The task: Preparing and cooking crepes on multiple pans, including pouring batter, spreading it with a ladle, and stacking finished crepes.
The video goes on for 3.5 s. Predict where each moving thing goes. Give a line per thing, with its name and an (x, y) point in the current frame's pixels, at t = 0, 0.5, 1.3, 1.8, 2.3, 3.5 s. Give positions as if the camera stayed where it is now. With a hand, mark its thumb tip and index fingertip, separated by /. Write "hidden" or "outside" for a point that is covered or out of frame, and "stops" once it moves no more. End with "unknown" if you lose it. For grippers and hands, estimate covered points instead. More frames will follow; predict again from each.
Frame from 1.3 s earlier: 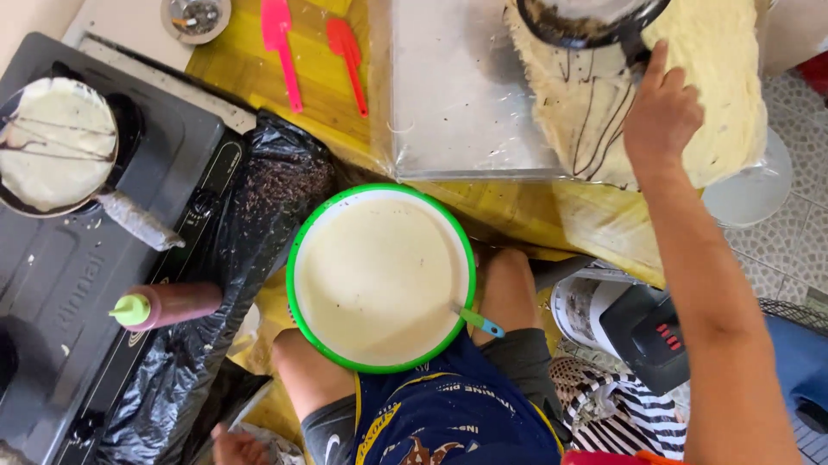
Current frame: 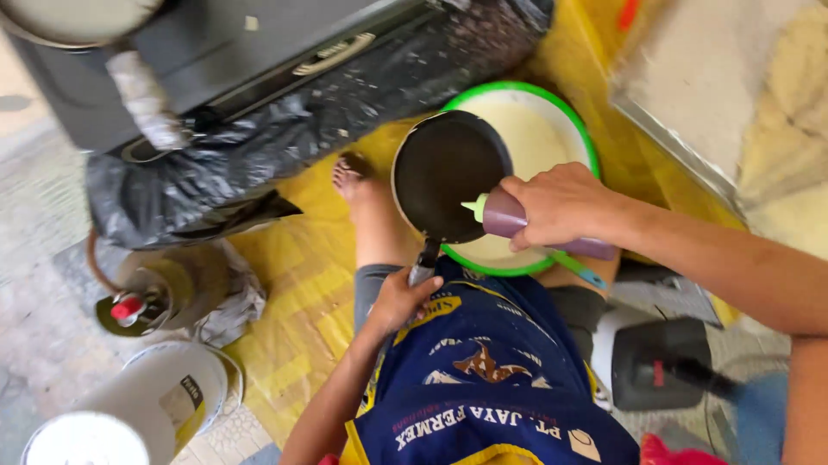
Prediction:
black frying pan: (452, 177) (506, 185) (194, 181) (482, 182) (495, 156) (516, 111)
chocolate squeeze bottle with green cap: (533, 223) (601, 222) (376, 63) stops
ladle with green handle: (556, 257) (556, 257) (556, 247) (555, 241) (606, 225) (596, 192)
left hand: (438, 282)/(425, 292) (475, 282)/(463, 289) (316, 320)/(311, 309) (442, 267)/(418, 287) (448, 219)/(414, 219) (479, 231)/(476, 239)
right hand: (516, 239)/(512, 184) (579, 245)/(594, 201) (388, 128)/(431, 67) (593, 253)/(592, 259) (667, 265)/(671, 252) (670, 263)/(676, 230)

